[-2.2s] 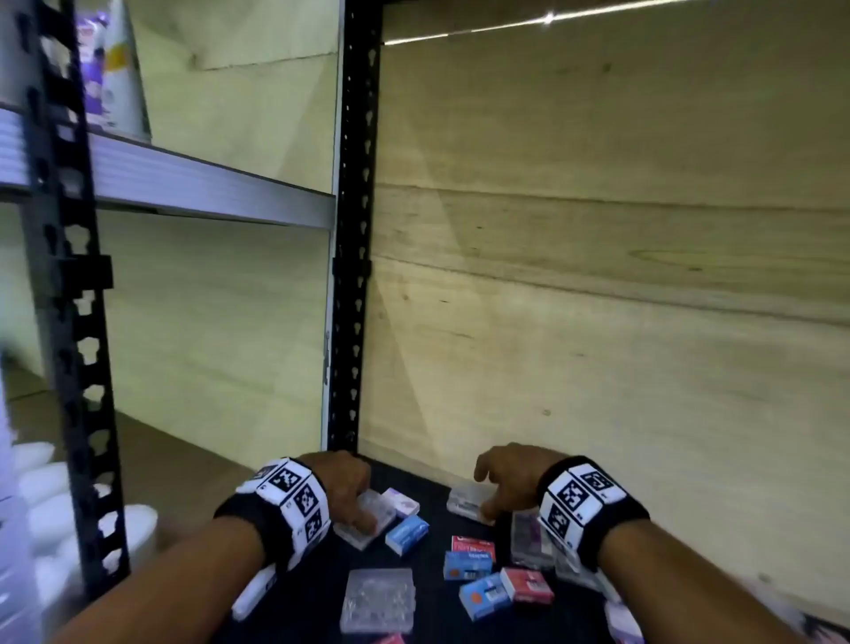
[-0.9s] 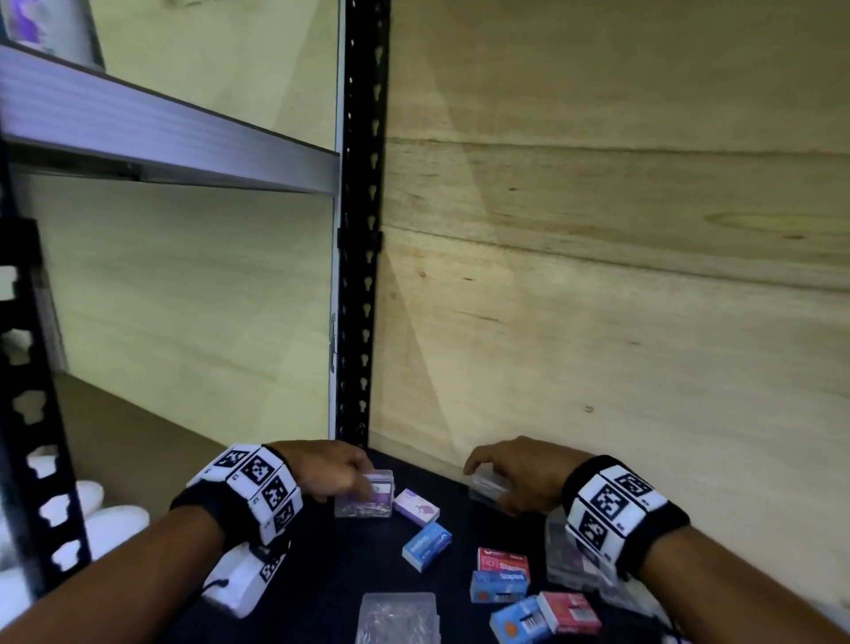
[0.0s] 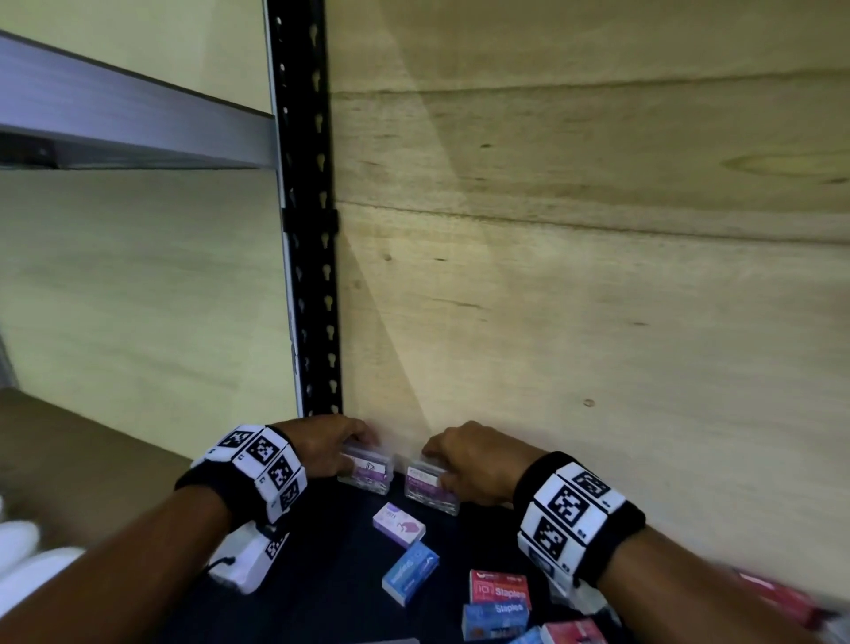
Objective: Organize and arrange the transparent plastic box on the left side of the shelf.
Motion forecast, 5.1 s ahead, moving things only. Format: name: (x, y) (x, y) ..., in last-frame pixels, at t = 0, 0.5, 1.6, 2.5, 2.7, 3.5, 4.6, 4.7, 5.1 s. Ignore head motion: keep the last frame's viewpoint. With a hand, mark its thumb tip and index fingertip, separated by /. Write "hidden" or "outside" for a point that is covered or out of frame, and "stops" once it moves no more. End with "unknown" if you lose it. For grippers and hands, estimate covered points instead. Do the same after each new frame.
small white and purple box: (398, 523) (398, 523) (384, 514) outside outside outside outside outside outside
small blue staples box: (410, 572) (410, 572) (444, 547) outside outside outside outside outside outside
left hand: (355, 464)/(374, 442) (352, 455)/(375, 431) (364, 515)/(379, 493) outside/(708, 636) outside/(754, 642) outside/(789, 612) outside/(747, 603) outside/(751, 607) outside/(756, 607)
right hand: (444, 478)/(428, 451) (440, 480)/(435, 453) (457, 565)/(429, 532) outside outside outside outside outside outside

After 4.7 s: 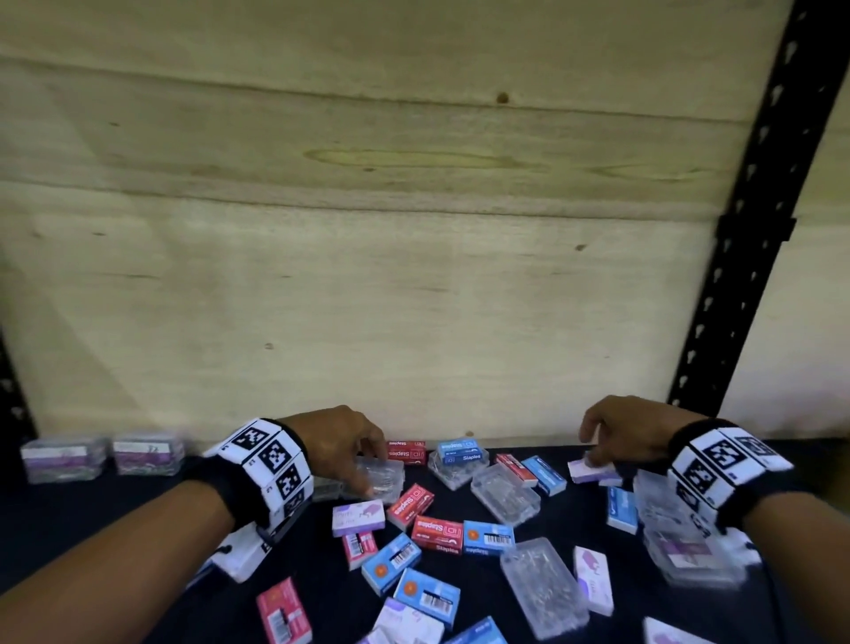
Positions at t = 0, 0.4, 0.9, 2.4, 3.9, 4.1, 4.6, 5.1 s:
small blue staples box: (460, 451) (456, 449) (500, 446) hidden hidden hidden hidden hidden
clear paper clip box with purple label: (380, 479) (375, 476) (374, 471) (327, 438) outside outside (6, 497) outside
clear paper clip box with purple label: (457, 470) (457, 470) (457, 470) (441, 438) (123, 479) (125, 479) (131, 485) (132, 483)
left hand: (375, 491)/(387, 459) (376, 483)/(387, 458) (382, 461)/(386, 458) (325, 435)/(339, 409) outside/(35, 463) (8, 490)/(43, 460) outside/(39, 446) (37, 570)/(44, 547)
right hand: (584, 465)/(585, 446) (469, 454)/(461, 428) (510, 437)/(522, 448) (420, 428)/(450, 437) (125, 476)/(145, 459) (127, 475)/(147, 460) (143, 465)/(153, 443) (252, 469)/(257, 436)

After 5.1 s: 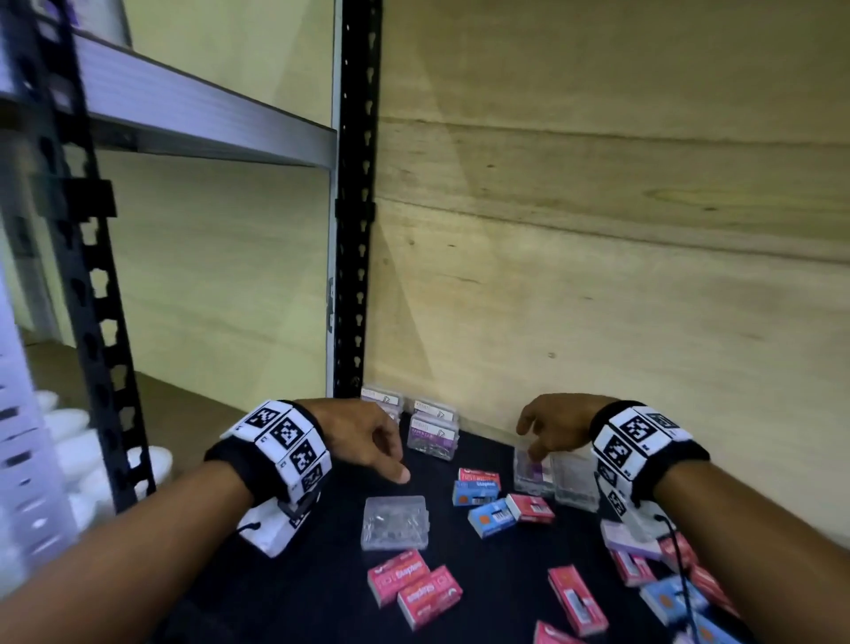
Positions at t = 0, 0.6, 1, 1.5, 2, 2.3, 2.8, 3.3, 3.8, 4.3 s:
clear paper clip box with purple label: (394, 522) (394, 517) (397, 487) (398, 481) (378, 464) (361, 450) (359, 440) (360, 440) (378, 436) (378, 436)
clear paper clip box with purple label: (531, 470) (531, 470) (527, 456) (520, 437) (478, 439) (434, 447) (420, 448) (421, 452) (433, 450) (433, 450)
left hand: (413, 479)/(400, 463) (384, 533)/(394, 498) (395, 478)/(398, 481) (407, 479)/(404, 470) (365, 460)/(375, 445) (348, 444)/(360, 426) (345, 430)/(359, 414) (346, 428)/(362, 403) (444, 428)/(453, 402) (570, 475)/(579, 453)
right hand: (528, 458)/(522, 429) (540, 493)/(530, 448) (537, 493)/(518, 428) (539, 465)/(500, 412) (492, 448)/(452, 394) (452, 456)/(424, 413) (437, 451)/(412, 419) (439, 457)/(414, 422) (556, 452)/(534, 413) (763, 527)/(732, 483)

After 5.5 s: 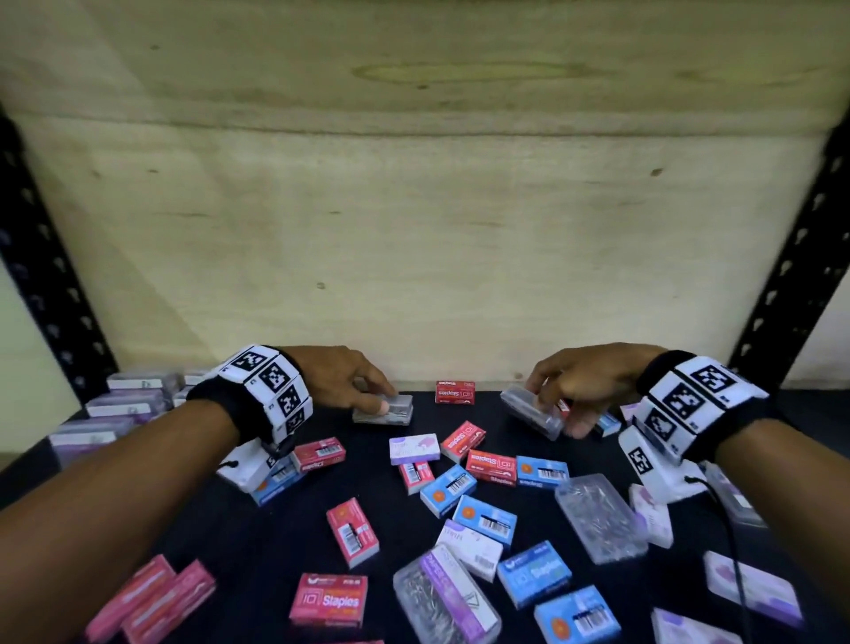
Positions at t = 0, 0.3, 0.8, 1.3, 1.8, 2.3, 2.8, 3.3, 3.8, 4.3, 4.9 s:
clear paper clip box with purple label: (384, 410) (384, 405) (387, 404) (388, 402) (375, 392) (257, 385) (46, 471) (41, 490) (43, 490) (33, 481) (20, 470)
clear paper clip box with purple label: (533, 412) (533, 405) (531, 409) (530, 409) (517, 394) (371, 386) (170, 458) (154, 473) (157, 472) (176, 475) (176, 475)
left hand: (390, 409)/(396, 398) (393, 385)/(392, 399) (400, 403)/(398, 392) (414, 389)/(405, 380) (383, 396)/(412, 362) (246, 388)/(260, 350) (22, 474)/(51, 434) (9, 500)/(36, 459) (11, 498)/(36, 456) (59, 522)/(58, 489) (109, 641)/(117, 590)
right hand: (542, 408)/(531, 400) (556, 394)/(534, 404) (531, 413)/(532, 403) (532, 412)/(530, 400) (528, 398)/(522, 390) (383, 384)/(377, 372) (180, 459)/(179, 432) (161, 474)/(179, 443) (164, 474)/(186, 443) (178, 537)/(180, 505) (199, 613)/(189, 566)

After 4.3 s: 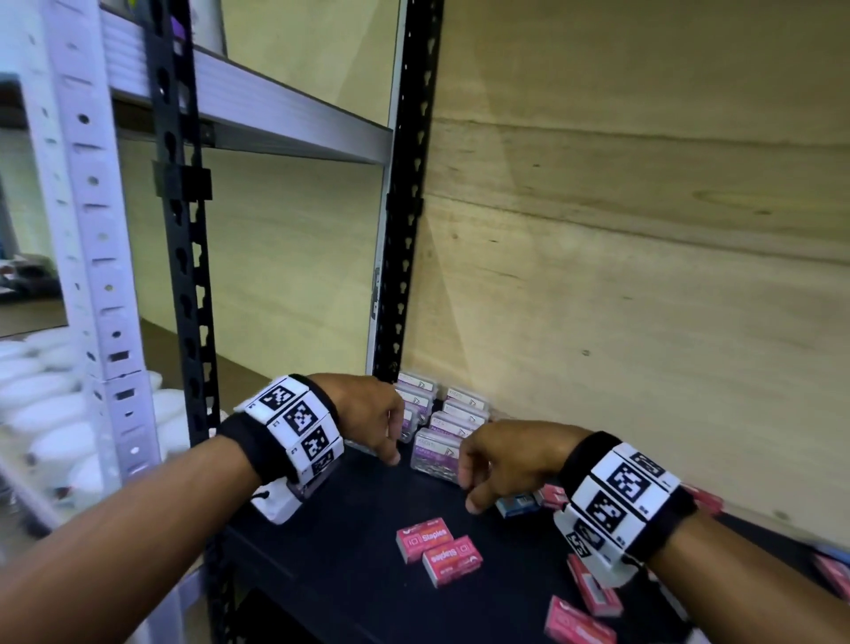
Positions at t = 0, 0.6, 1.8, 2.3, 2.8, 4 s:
small red staples box: (424, 539) (432, 537) (550, 454) stops
small red staples box: (452, 560) (450, 559) (604, 470) stops
left hand: (401, 461)/(396, 438) (422, 561)/(415, 527) (540, 446)/(542, 437) (532, 451)/(535, 440) (535, 444)/(540, 421) outside
right hand: (467, 510)/(464, 486) (476, 577)/(462, 537) (617, 485)/(627, 469) (616, 490)/(629, 480) (651, 491)/(661, 472) outside

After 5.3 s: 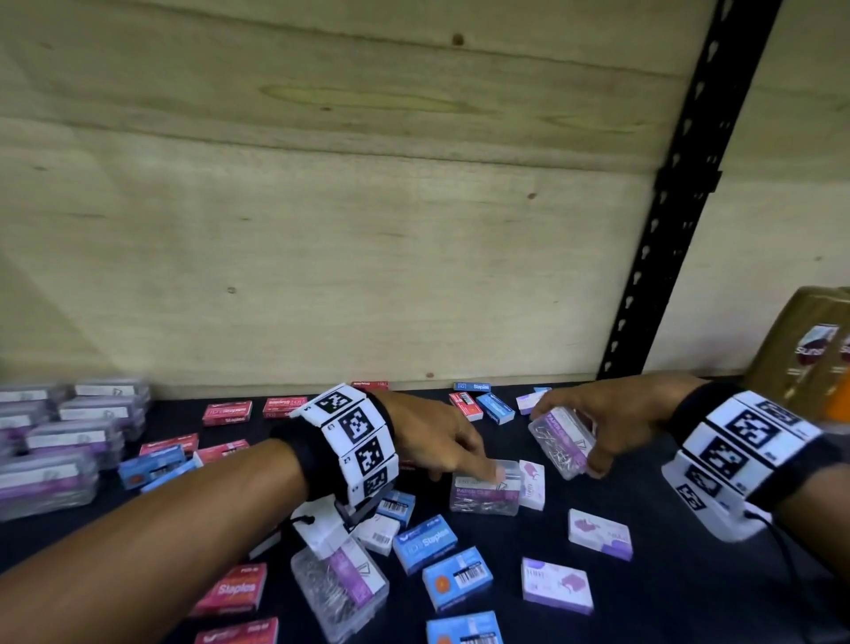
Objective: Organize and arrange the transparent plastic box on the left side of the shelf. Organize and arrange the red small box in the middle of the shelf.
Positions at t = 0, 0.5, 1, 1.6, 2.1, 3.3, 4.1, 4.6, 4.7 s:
clear paper clip box with purple label: (486, 487) (436, 441) (94, 460) outside outside outside stops
clear paper clip box with purple label: (563, 441) (511, 415) (219, 439) outside outside outside stops
small blue staples box: (151, 465) (151, 465) (151, 465) (151, 465) (151, 465) (151, 465) (171, 455) (180, 434) (195, 422)
left hand: (506, 473)/(484, 482) (435, 438)/(433, 425) (74, 471)/(96, 446) outside outside outside (163, 490)/(133, 477) (152, 493)/(131, 475) (152, 496)/(127, 478)
right hand: (596, 479)/(532, 420) (530, 427)/(490, 382) (266, 429)/(244, 415) (55, 519)/(46, 494) (17, 528)/(35, 490) (74, 465)/(73, 449) (176, 454)/(173, 444) (196, 422)/(197, 417) (211, 413)/(213, 406)

